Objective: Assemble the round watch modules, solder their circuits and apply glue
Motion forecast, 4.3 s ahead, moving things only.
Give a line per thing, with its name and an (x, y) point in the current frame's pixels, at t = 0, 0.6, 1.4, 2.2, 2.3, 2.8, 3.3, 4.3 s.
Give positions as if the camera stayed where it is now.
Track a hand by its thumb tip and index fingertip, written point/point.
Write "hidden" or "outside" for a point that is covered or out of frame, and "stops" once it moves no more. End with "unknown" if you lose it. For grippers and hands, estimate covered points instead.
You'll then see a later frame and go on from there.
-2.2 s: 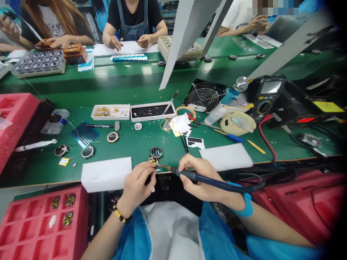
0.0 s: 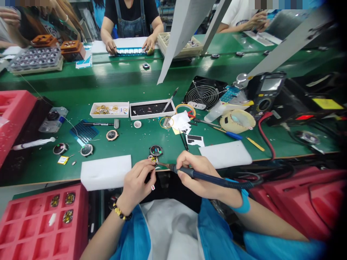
dark blue soldering iron: (202, 176) (215, 167) (246, 140) (246, 142) (246, 141) (244, 141) (214, 152) (219, 145)
thin silver solder wire: (56, 110) (56, 110) (56, 110) (56, 110) (56, 110) (56, 110) (56, 110) (53, 128)
left hand: (152, 172)/(157, 170) (151, 170)/(154, 167) (175, 157)/(179, 157) (141, 168)/(143, 164) (141, 167)/(143, 163) (181, 152)/(186, 148) (179, 149)/(182, 145) (103, 160)/(107, 150)
right hand: (182, 172)/(181, 170) (200, 163)/(203, 163) (236, 134)/(237, 135) (236, 135)/(237, 136) (236, 135)/(236, 136) (235, 133)/(235, 136) (206, 149)/(202, 142) (209, 145)/(209, 137)

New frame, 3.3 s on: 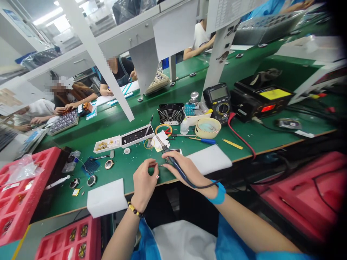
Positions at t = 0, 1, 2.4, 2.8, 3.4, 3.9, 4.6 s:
dark blue soldering iron: (175, 163) (181, 156) outside (288, 104) (162, 190) (170, 180) (165, 184)
thin silver solder wire: (80, 160) (59, 171) hidden (69, 168) (76, 164) (86, 160) (83, 158)
left hand: (155, 166)/(155, 162) (99, 186)/(102, 178) unknown
right hand: (168, 162)/(164, 157) (173, 158)/(175, 151) (330, 66)/(323, 83) (272, 101)/(265, 106) (152, 190)/(151, 191) (165, 178)/(162, 170) (156, 184)/(154, 184)

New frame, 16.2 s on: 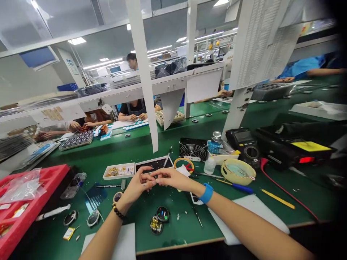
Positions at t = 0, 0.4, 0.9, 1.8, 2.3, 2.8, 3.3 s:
left hand: (157, 182)/(152, 169) (158, 181)/(153, 170) (158, 179)/(157, 181) (155, 184)/(156, 182) (154, 184)/(156, 184) (152, 180)/(154, 182) (155, 176)/(155, 180)
right hand: (155, 181)/(151, 179) (156, 177)/(157, 179) (157, 175)/(158, 178) (156, 182)/(159, 183) (157, 182)/(157, 184) (159, 180)/(157, 182) (157, 177)/(154, 176)

